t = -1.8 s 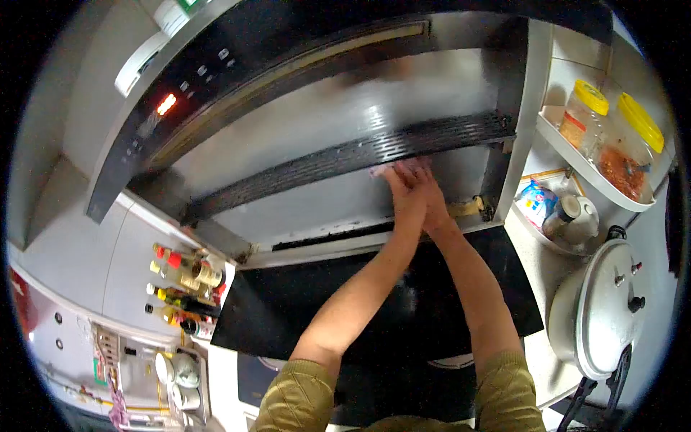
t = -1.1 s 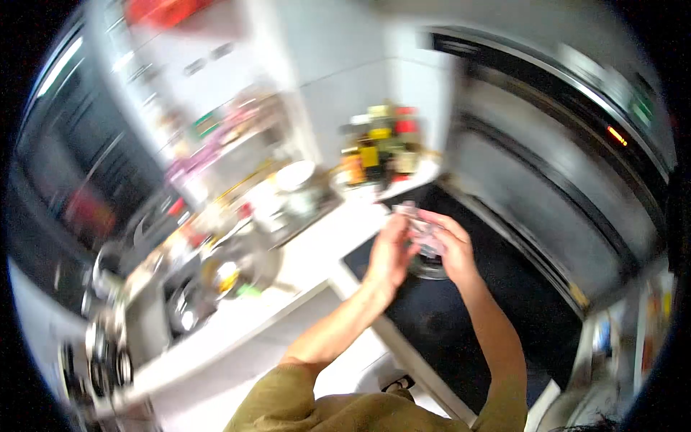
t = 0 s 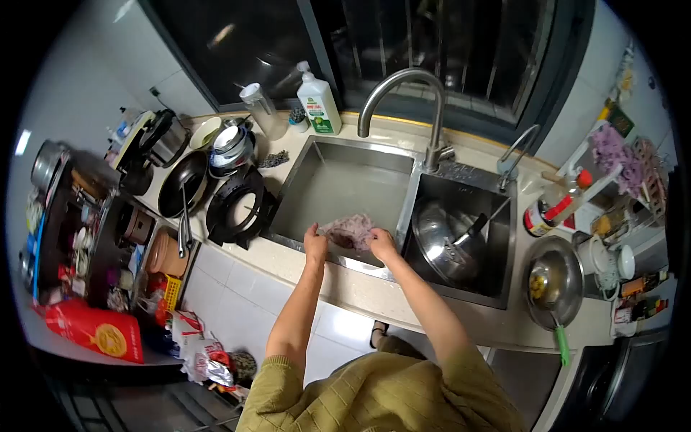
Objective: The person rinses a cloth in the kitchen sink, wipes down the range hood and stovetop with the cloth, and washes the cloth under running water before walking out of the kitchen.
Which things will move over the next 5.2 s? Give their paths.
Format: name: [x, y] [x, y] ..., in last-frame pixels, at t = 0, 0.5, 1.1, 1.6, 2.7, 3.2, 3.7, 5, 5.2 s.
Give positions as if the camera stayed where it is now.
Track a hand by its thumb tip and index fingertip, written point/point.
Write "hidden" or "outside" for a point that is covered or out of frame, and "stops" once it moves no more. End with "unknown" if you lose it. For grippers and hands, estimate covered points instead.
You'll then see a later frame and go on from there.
pink-purple patterned cloth: [348, 232] [370, 219] [371, 224] [357, 231] [342, 221] [348, 213] hidden hidden hidden
left hand: [323, 234]/[313, 222] [370, 217]/[365, 215] [371, 222]/[369, 221] [358, 236]/[360, 230] [349, 210]/[356, 212] [352, 229]/[353, 227] [351, 234]/[353, 231] unknown
right hand: [363, 239]/[369, 230] [366, 219]/[364, 219] [369, 226]/[365, 224] [360, 237]/[366, 234] [342, 203]/[343, 192] [348, 203]/[346, 209] [349, 207]/[350, 212] unknown

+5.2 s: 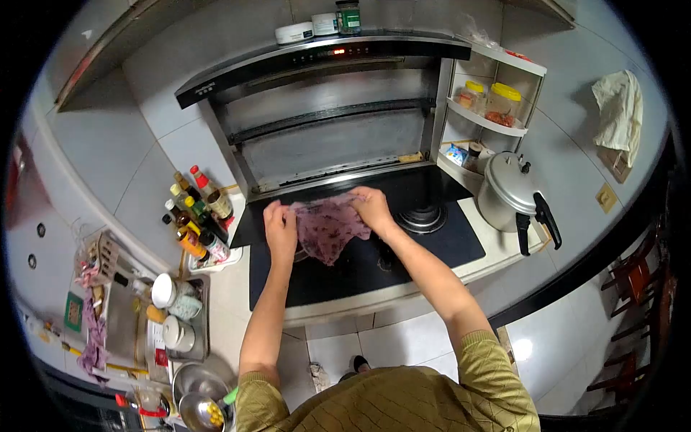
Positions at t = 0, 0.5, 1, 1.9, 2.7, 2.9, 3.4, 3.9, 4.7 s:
pink-purple patterned cloth: [326, 228] [345, 194] [388, 177] [352, 193] [313, 191] [343, 185] [278, 214] [336, 184] [432, 184]
left hand: [290, 210]/[286, 207] [342, 212]/[339, 203] [392, 186]/[385, 178] [352, 214]/[353, 205] [322, 197]/[318, 192] [352, 196]/[351, 189] [277, 231]/[275, 217] [337, 194]/[330, 183] [430, 200]/[429, 188]
right hand: [353, 201]/[348, 194] [364, 211]/[358, 196] [397, 186]/[397, 177] [355, 219]/[359, 205] [319, 199]/[322, 192] [354, 200]/[358, 192] [282, 228]/[279, 223] [337, 191]/[339, 186] [435, 197]/[437, 189]

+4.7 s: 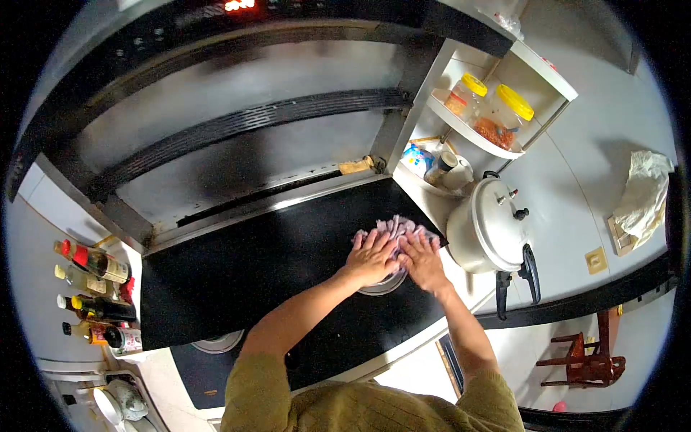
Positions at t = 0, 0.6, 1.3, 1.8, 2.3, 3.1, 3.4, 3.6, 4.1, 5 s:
pink-purple patterned cloth: [397, 235] [298, 244] [363, 124] [262, 146] [306, 132] [130, 198] [180, 202] [217, 178] [363, 121] [374, 69]
left hand: [395, 263]/[392, 239] [272, 239]/[272, 229] [344, 136]/[353, 117] [233, 168]/[238, 149] [284, 149]/[286, 129] [150, 201]/[135, 194] [201, 199]/[189, 189] [240, 183]/[224, 170] [362, 142]/[358, 120] [376, 85]/[368, 66]
right hand: [401, 258]/[403, 240] [297, 233]/[289, 225] [345, 136]/[364, 121] [247, 158]/[253, 143] [290, 139]/[315, 126] [153, 202]/[141, 190] [206, 205]/[189, 200] [246, 186]/[230, 173] [346, 136]/[359, 120] [368, 82]/[391, 75]

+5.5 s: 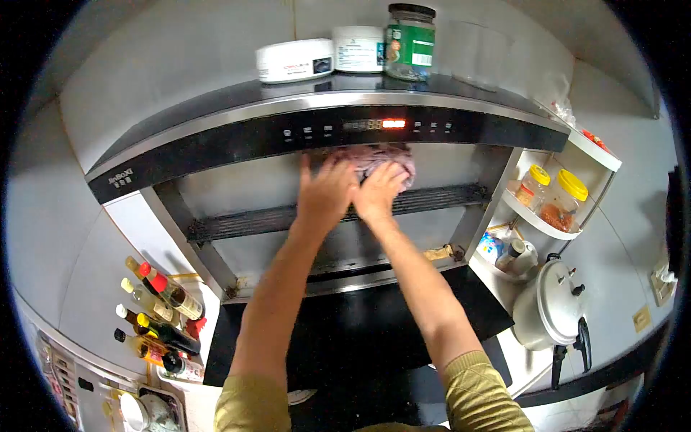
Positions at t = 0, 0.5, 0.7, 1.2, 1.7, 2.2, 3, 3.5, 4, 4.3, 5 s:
pink-purple patterned cloth: [373, 164] [211, 196] [223, 205] [373, 174] [423, 158] [220, 190] [386, 194] [467, 216] [368, 230] [256, 237] [358, 226]
left hand: [352, 185]/[350, 166] [213, 213]/[193, 199] [229, 212]/[215, 214] [388, 193]/[376, 176] [427, 179]/[410, 157] [221, 203]/[197, 191] [379, 210]/[372, 192] [468, 228]/[462, 229] [342, 227]/[356, 223] [234, 240]/[243, 226] [340, 218]/[349, 213]
right hand: [351, 181]/[389, 163] [220, 226]/[219, 203] [235, 228]/[234, 214] [392, 201]/[392, 184] [422, 179]/[434, 161] [232, 211]/[238, 185] [381, 210]/[382, 195] [473, 221]/[472, 218] [424, 214]/[413, 211] [385, 202]/[374, 204] [381, 203]/[377, 213]

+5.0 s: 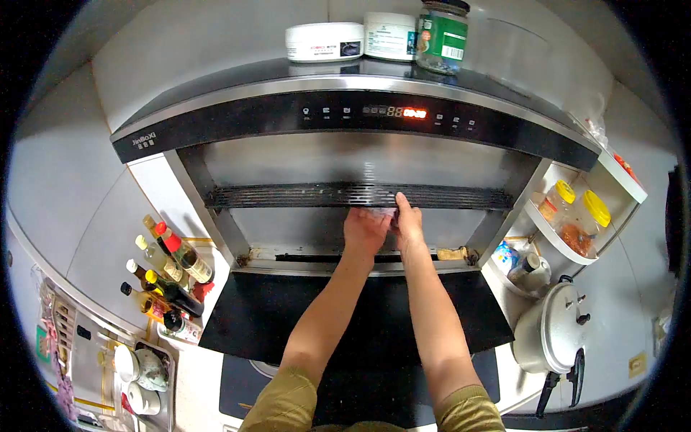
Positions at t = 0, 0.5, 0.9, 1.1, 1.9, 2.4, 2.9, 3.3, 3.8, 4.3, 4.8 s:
pink-purple patterned cloth: [375, 213] [265, 211] [277, 214] [304, 223] [385, 182] [425, 187] [435, 175] [443, 166] [345, 190] [457, 88] [134, 134]
left hand: [358, 202]/[367, 198] [251, 203]/[260, 196] [254, 207]/[263, 205] [278, 216]/[285, 217] [413, 193]/[412, 189] [398, 211]/[401, 193] [401, 203]/[398, 177] [363, 205]/[357, 173] [343, 205]/[336, 171] [427, 112]/[449, 86] [132, 145]/[127, 112]
right hand: [401, 193]/[396, 203] [399, 194]/[395, 203] [400, 193]/[392, 201] [400, 193]/[391, 202] [411, 198]/[403, 213] [425, 197]/[424, 191] [405, 195]/[402, 186] [419, 166]/[453, 161] [351, 192]/[350, 171] [477, 128]/[480, 100] [150, 152]/[132, 130]

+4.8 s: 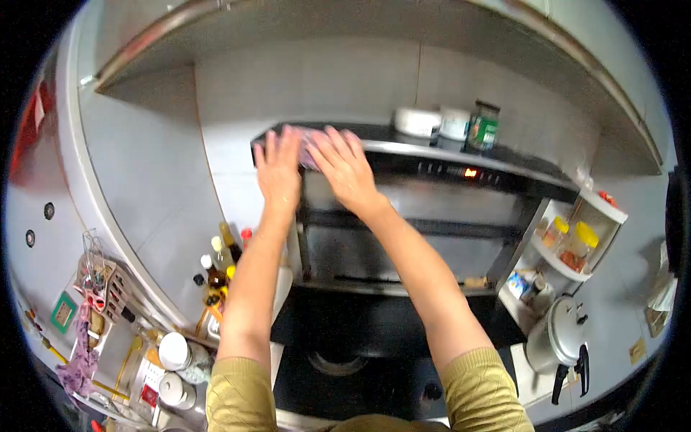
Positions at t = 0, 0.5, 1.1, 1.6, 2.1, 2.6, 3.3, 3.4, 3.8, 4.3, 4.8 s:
pink-purple patterned cloth: [307, 149] [296, 310] [279, 348] [265, 328] [286, 262] [288, 244] [284, 246] [285, 247] [318, 241] [464, 268] [469, 269]
black glass range hood panel: [394, 324] [394, 324] [405, 332] [404, 323] [405, 278] [405, 269] [417, 271] stops
left hand: [290, 155]/[296, 131] [278, 293]/[293, 292] [273, 334]/[270, 330] [254, 313]/[261, 313] [278, 242]/[286, 246] [287, 228]/[287, 227] [282, 232]/[282, 235] [284, 232]/[281, 233] [312, 233]/[314, 233] [453, 252]/[456, 249] [463, 251]/[465, 245]
right hand: [326, 165]/[317, 146] [385, 322]/[386, 298] [519, 334]/[521, 333] [530, 315]/[529, 317] [535, 256]/[527, 264] [524, 248]/[522, 255] [517, 250]/[519, 254] [517, 250]/[520, 254] [504, 254]/[512, 252] [472, 271]/[472, 266] [483, 266]/[482, 258]

